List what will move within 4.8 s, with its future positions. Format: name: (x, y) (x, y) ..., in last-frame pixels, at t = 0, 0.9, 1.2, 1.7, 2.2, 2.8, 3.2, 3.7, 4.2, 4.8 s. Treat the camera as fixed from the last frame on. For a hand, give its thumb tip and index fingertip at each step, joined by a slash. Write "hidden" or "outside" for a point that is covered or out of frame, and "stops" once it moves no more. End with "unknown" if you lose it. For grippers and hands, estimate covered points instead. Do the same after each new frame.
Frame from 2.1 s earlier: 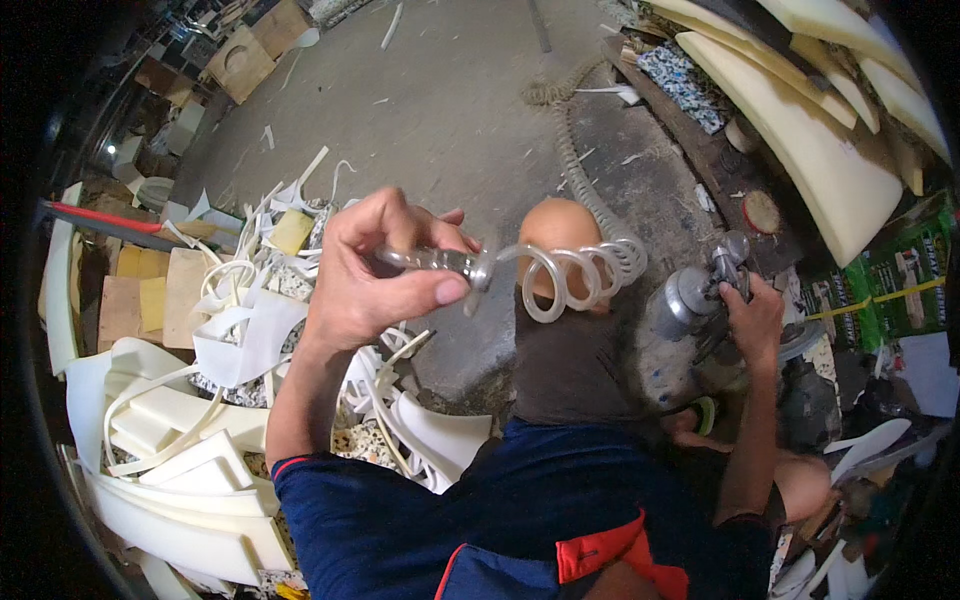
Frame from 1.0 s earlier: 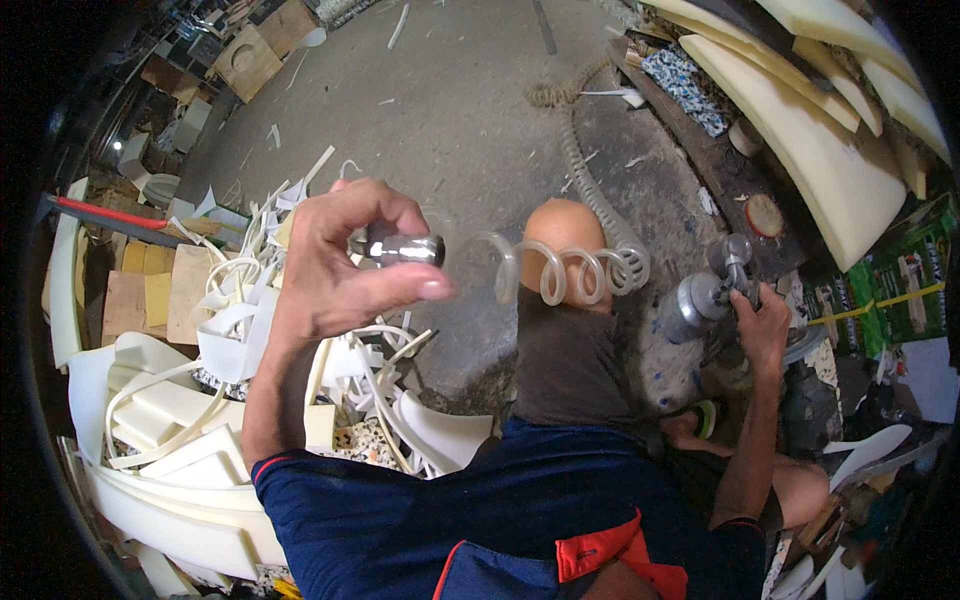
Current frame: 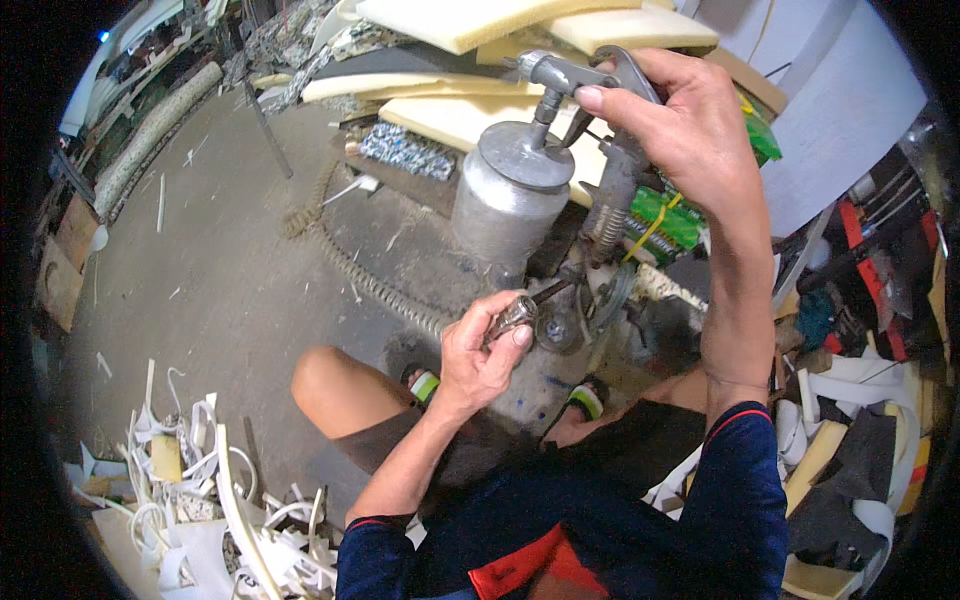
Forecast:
metal spray gun with cup: (543, 165) (457, 122) (430, 127) (388, 172) (388, 200) (414, 228) (418, 231) stops
coiled air hose: (367, 282) (376, 290) (378, 278) (387, 293) (371, 287) (366, 274) stops
left hand: (526, 327)/(515, 295) (544, 245)/(548, 240) (539, 241)/(549, 240) (514, 267)/(530, 284) (487, 272)/(463, 265) (351, 309)/(338, 296) (373, 305)/(360, 288) (388, 298)/(372, 287) stops
right hand: (595, 98)/(610, 101) (544, 28)/(546, 24) (530, 41)/(537, 40) (511, 91)/(524, 92) (463, 135)/(476, 127) (443, 215)/(457, 212) (439, 232)/(452, 222) (437, 237)/(456, 221) (450, 271)/(473, 255) (486, 337)/(501, 324)

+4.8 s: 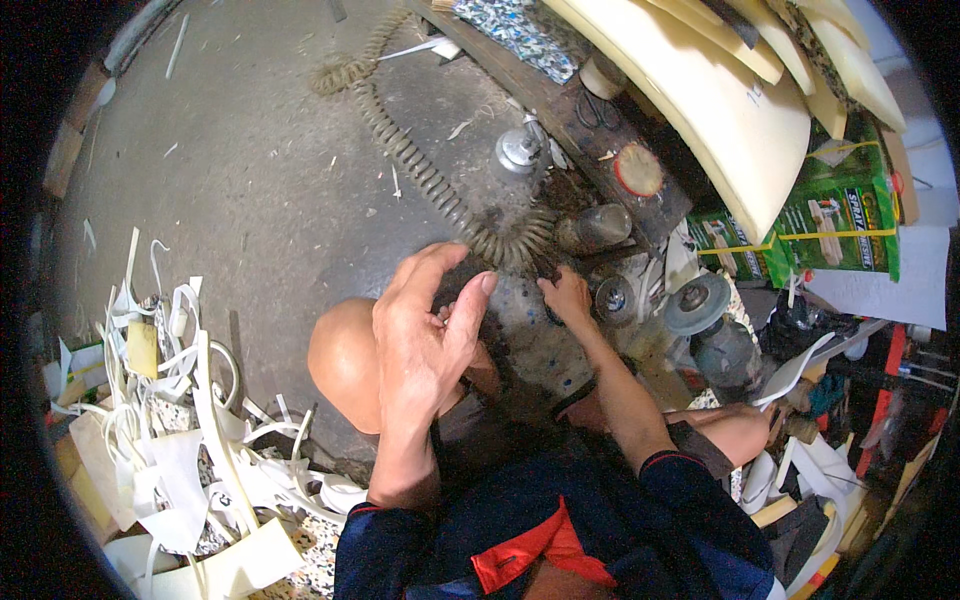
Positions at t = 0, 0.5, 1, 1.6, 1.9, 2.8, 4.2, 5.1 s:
metal spray gun with cup: (523, 150) (523, 150) (523, 150) (523, 150) (523, 150) (526, 151) (558, 166) (605, 191)
left hand: (478, 281)/(458, 254) (477, 277)/(452, 252) (485, 277)/(453, 253) (486, 274)/(452, 252) (485, 273)/(452, 251) (504, 279)/(470, 255) (496, 287)/(466, 262) (503, 249)/(473, 192)
right hand: (540, 281)/(560, 269) (551, 306)/(568, 294) (554, 314)/(571, 300) (549, 293)/(563, 289) (545, 282)/(559, 279) (541, 193)/(556, 185) (483, 172)/(492, 184) (523, 333)/(535, 332)

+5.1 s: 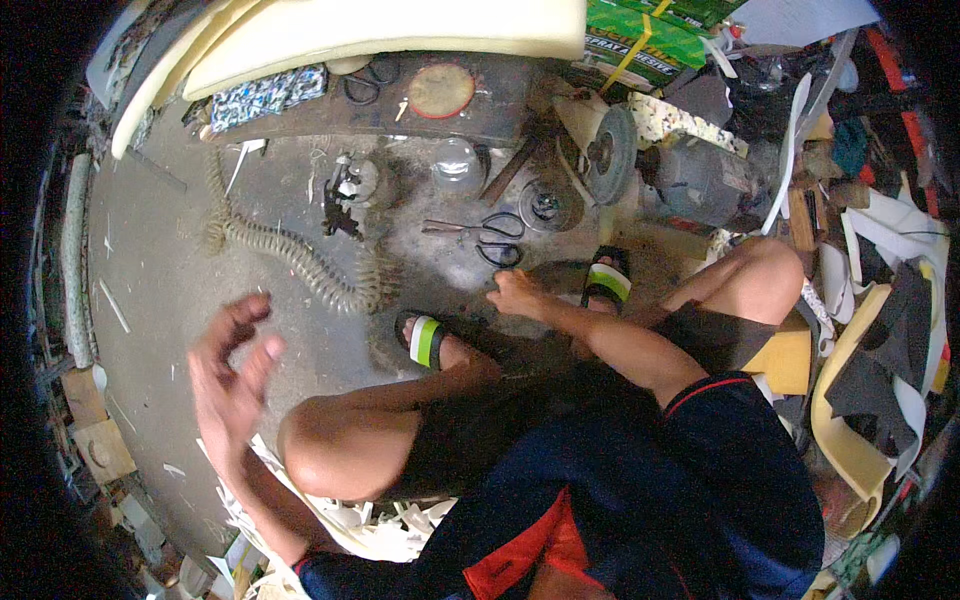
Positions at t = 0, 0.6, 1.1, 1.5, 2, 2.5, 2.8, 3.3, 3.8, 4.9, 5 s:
metal spray gun with cup: (351, 187) (358, 183) (358, 209) (358, 215) (355, 212) (356, 218) stops
small white foam sheet: hidden (582, 114) (583, 115) (580, 120) (473, 263) (359, 186) (381, 192) (411, 222) (397, 205) (429, 266) (436, 271)
left hand: (281, 345)/(261, 305) (338, 203)/(323, 195) (325, 235)/(325, 218) (333, 243)/(329, 222) (344, 223)/(328, 210) (341, 221)/(330, 212) (343, 219)/(333, 210) (341, 220)/(330, 210) (340, 221)/(330, 211) (261, 259)/(274, 242) (292, 278)/(297, 274)
right hand: (488, 298)/(501, 286) (559, 228)/(569, 221) (558, 173)/(568, 148) (567, 165)/(577, 151) (497, 272)/(497, 258) (390, 213)/(370, 206) (407, 228)/(382, 208) (424, 218)/(410, 207) (404, 184)/(394, 183) (439, 265)/(424, 235) (451, 271)/(436, 246)

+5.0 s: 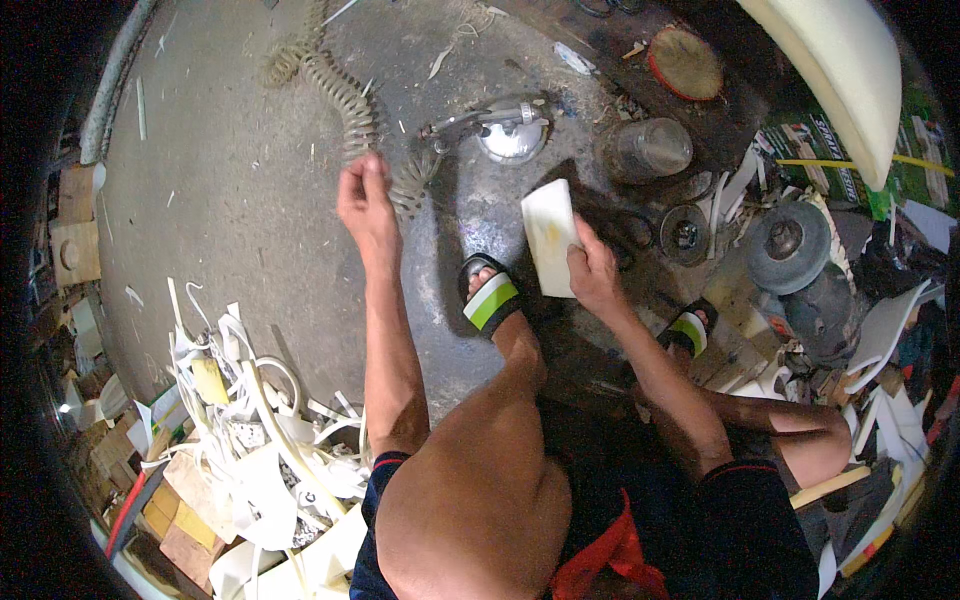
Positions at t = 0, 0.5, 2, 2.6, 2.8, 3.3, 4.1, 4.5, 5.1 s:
small white foam sheet: (550, 237) (531, 230) (530, 229) (530, 228) (529, 227) (541, 225) (534, 104) (519, 117) (542, 99)
left hand: (376, 159)/(381, 155) (441, 167)/(413, 152) (486, 134)/(443, 140) (444, 146)/(390, 121) (434, 136)/(393, 111) (416, 136)/(390, 118) (437, 132)/(422, 117) stops
right hand: (572, 249)/(567, 210) (588, 239)/(610, 204) (551, 243)/(564, 215) (565, 242)/(583, 220) (560, 242)/(582, 223) (555, 245)/(563, 244) (550, 113)/(539, 99) (522, 124)/(524, 110) (533, 106)/(531, 94)

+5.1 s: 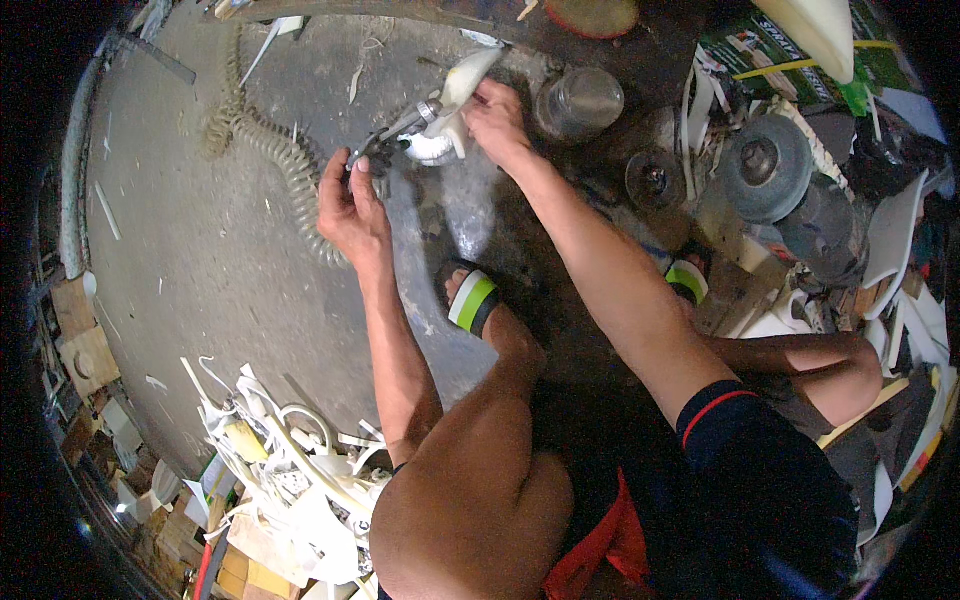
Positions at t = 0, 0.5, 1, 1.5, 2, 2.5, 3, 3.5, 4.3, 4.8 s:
small white foam sheet: (463, 87) (457, 108) (468, 113) (473, 117) (540, 202) (496, 212) (466, 210) (474, 208) (442, 218) (455, 217)
left hand: (359, 163)/(346, 154) (362, 162)/(348, 153) (360, 159)/(345, 151) (361, 163)/(349, 155) (354, 210)/(346, 199) (454, 228)/(471, 217) (466, 226)/(463, 209) (463, 223)/(473, 210) (428, 228)/(426, 216) (449, 233)/(432, 231)
right hand: (455, 98)/(450, 86) (455, 97)/(442, 101) (472, 88)/(449, 101) (474, 106)/(468, 101) (547, 187)/(534, 182) (509, 201)/(508, 193) (488, 226)/(472, 199) (530, 198)/(472, 229) (537, 233)/(511, 220) (507, 222)/(497, 217)

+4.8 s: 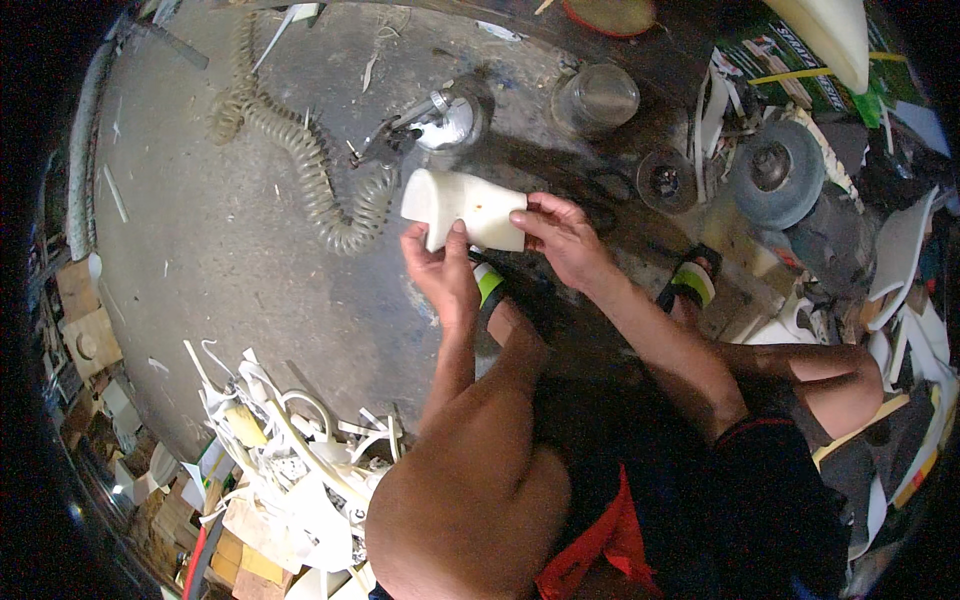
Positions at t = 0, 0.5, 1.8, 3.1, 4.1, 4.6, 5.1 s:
metal spray gun with cup: (438, 118) (438, 118) (406, 139) (412, 137) stops
small white foam sheet: (465, 208) (501, 204) (426, 58) hidden (456, 101) (444, 107) (439, 107)
left hand: (458, 224)/(441, 221) (495, 252)/(494, 226) (363, 188)/(352, 171) (359, 188)/(347, 174) (358, 189)/(349, 169) stops
right hand: (518, 215)/(508, 211) (504, 206)/(502, 200) (427, 59)/(431, 59) (489, 110)/(489, 106) (475, 98)/(462, 90) (441, 102)/(427, 100) (438, 100)/(427, 100)

